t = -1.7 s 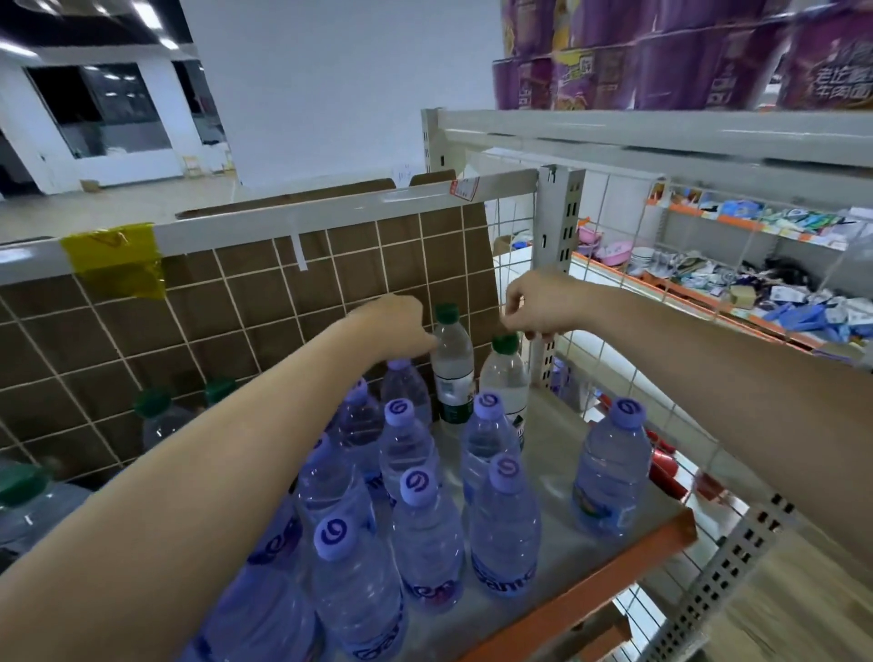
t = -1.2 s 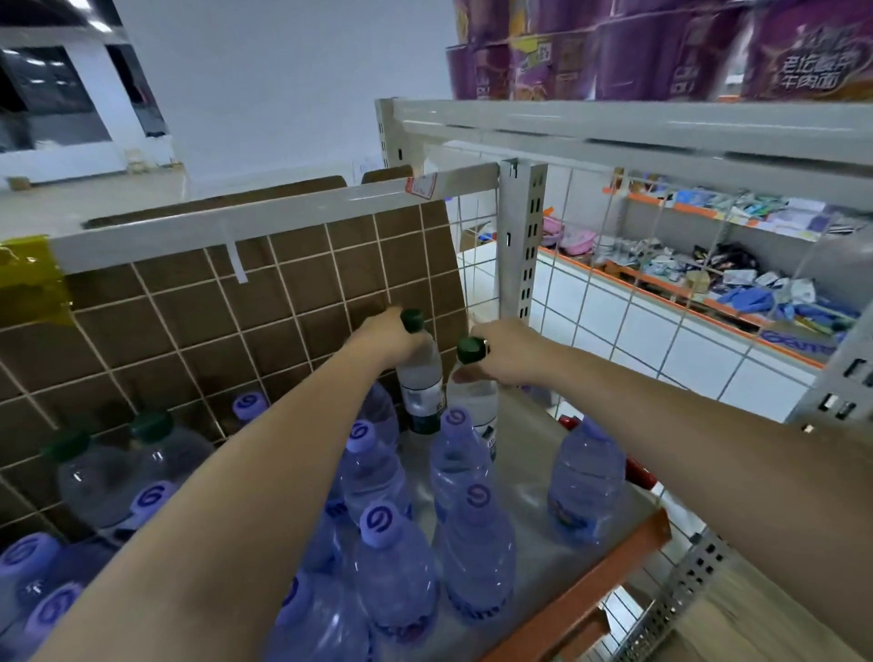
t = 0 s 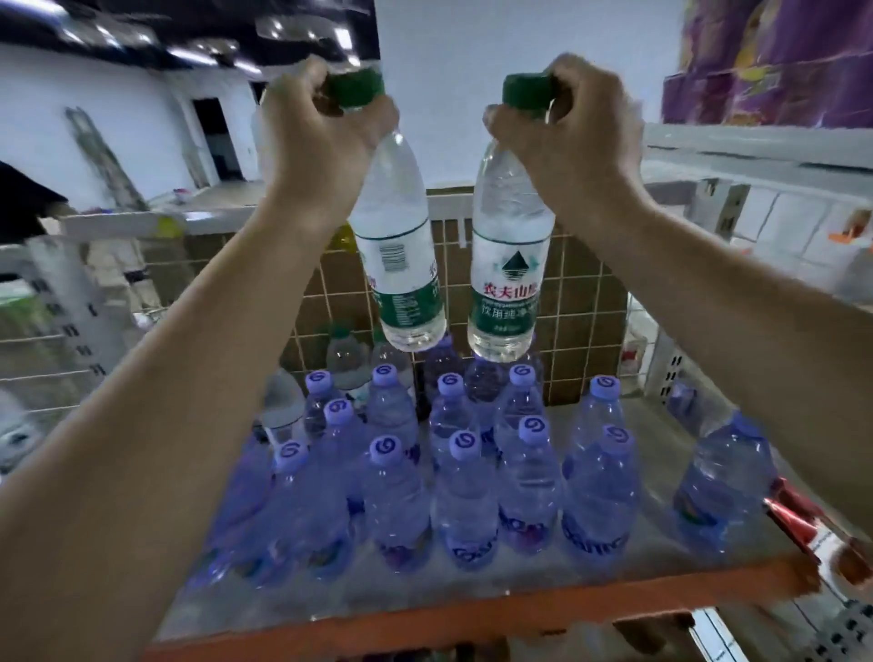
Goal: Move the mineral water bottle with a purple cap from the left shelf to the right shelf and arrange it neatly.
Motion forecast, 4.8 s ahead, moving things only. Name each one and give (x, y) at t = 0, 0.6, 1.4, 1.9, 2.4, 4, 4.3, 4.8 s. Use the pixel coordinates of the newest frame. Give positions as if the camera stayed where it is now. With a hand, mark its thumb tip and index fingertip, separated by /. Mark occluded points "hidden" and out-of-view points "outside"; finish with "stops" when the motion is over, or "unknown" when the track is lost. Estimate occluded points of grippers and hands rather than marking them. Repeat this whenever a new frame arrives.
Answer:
green-capped water bottle: (394, 225) outside outside outside outside hidden hidden hidden
green-capped water bottle: (510, 225) outside outside outside outside hidden hidden outside
left hand: (389, 98)/(371, 97) outside outside outside outside outside outside outside
right hand: (481, 99)/(509, 94) outside outside outside outside outside outside outside

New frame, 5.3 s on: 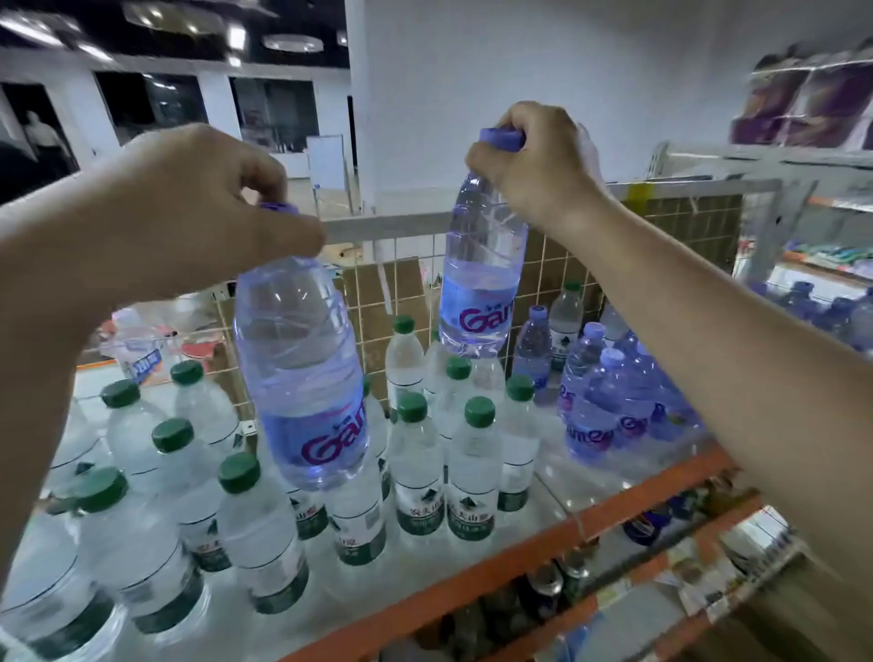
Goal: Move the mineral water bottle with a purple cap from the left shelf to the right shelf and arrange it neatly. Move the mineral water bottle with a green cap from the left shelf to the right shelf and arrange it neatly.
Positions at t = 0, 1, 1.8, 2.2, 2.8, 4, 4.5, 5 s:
purple-capped water bottle: (300, 358) (794, 329) outside outside (794, 256) (755, 279) hidden hidden
purple-capped water bottle: (483, 252) (861, 297) outside outside (844, 266) (812, 291) hidden hidden
left hand: (355, 243)/(301, 242) (797, 243)/(764, 247) outside outside (798, 221)/(788, 220) (773, 250)/(750, 253) (667, 258)/(640, 256) (637, 282)/(617, 271)
right hand: (466, 139)/(484, 144) (816, 219)/(841, 227) outside outside (817, 244)/(821, 243) (785, 253)/(770, 254) (707, 263)/(694, 263) (656, 284)/(656, 282)

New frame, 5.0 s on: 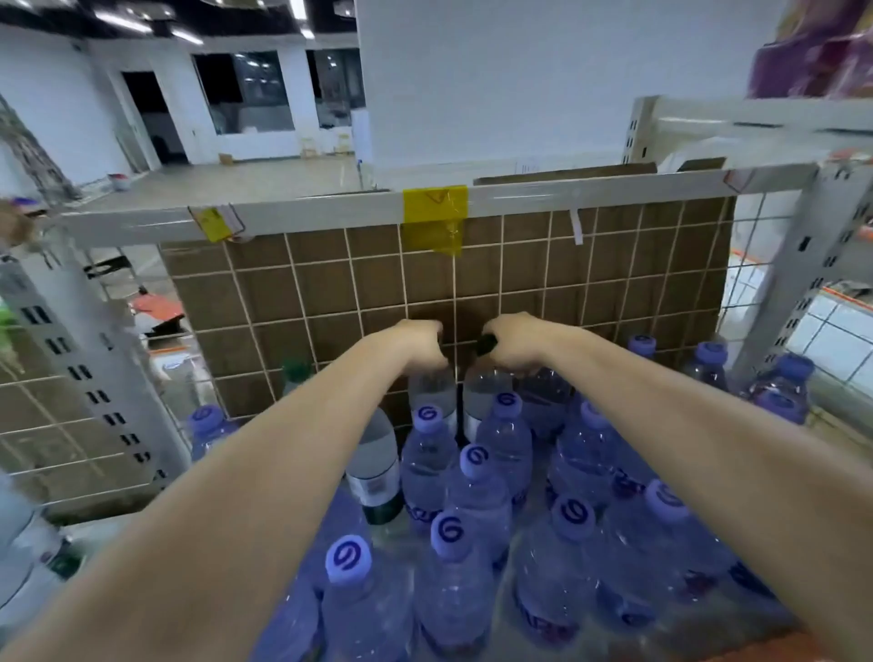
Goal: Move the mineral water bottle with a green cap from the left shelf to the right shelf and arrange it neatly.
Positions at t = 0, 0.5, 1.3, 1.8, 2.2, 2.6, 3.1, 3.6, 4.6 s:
green-capped water bottle: (432, 389) (413, 365) outside outside outside hidden outside outside outside
green-capped water bottle: (486, 389) (480, 359) (266, 253) outside outside outside outside outside outside
left hand: (444, 361)/(437, 332) (425, 312)/(407, 303) outside outside unknown
right hand: (469, 370)/(486, 361) (466, 314)/(479, 311) (131, 68)/(185, 44) outside outside unknown

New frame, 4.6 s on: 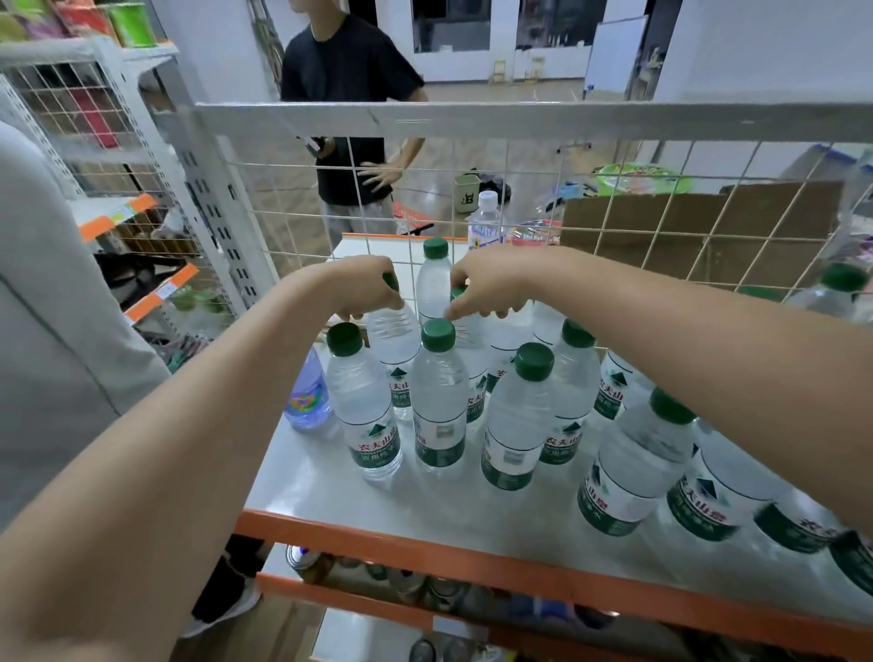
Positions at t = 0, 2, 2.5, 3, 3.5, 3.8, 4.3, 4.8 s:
green-capped water bottle: (394, 348) (385, 331) stops
green-capped water bottle: (471, 355) (451, 346) stops
purple-capped water bottle: (306, 392) hidden hidden outside outside outside outside outside

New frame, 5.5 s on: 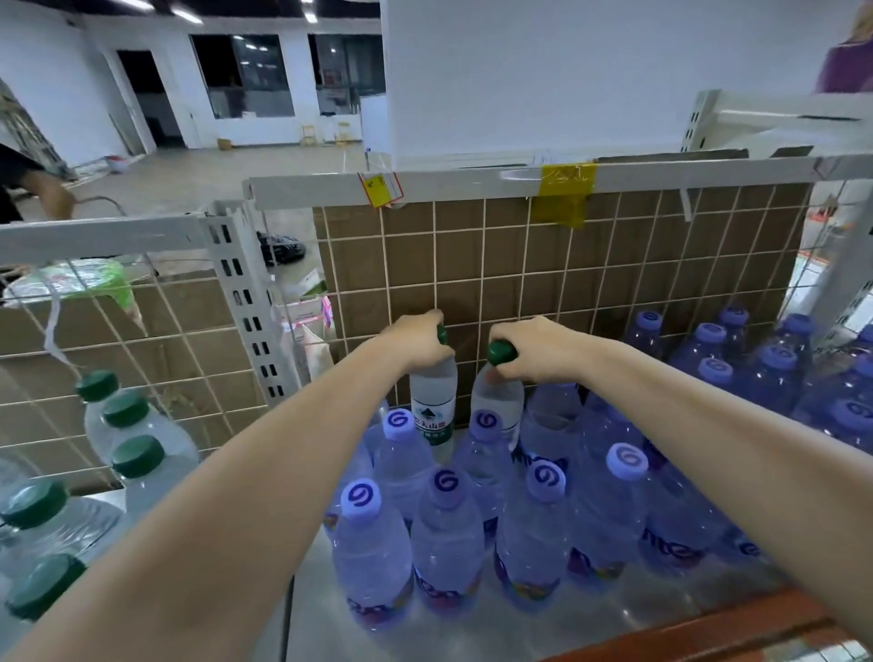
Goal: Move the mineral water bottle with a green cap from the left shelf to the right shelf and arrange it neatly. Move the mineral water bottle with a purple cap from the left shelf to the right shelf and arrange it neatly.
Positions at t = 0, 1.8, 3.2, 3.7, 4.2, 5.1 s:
green-capped water bottle: (434, 389) hidden hidden hidden outside outside
green-capped water bottle: (496, 399) hidden (83, 485) stops

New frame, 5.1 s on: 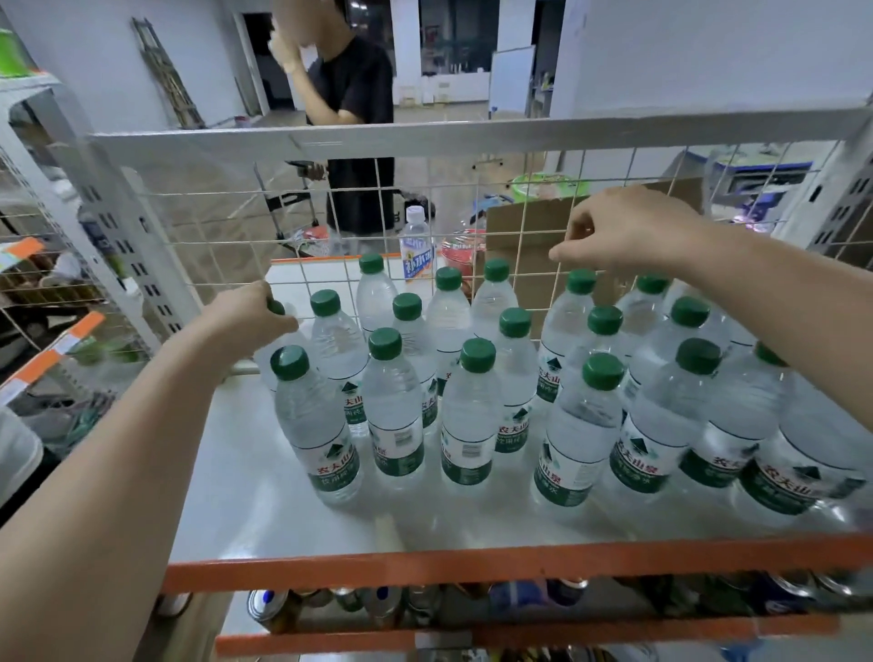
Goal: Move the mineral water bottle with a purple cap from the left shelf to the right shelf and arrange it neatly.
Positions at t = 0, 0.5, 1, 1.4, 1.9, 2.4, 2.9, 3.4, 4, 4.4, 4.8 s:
purple-capped water bottle: outside outside outside outside outside outside outside outside (846, 297) (842, 295) hidden
left hand: (297, 320)/(272, 316) (396, 211)/(357, 224) (776, 238)/(719, 258) outside outside outside outside outside outside outside outside
right hand: (544, 248)/(573, 254) (680, 226)/(710, 235) outside outside outside outside outside outside (855, 273)/(831, 262) (858, 274)/(826, 256) outside

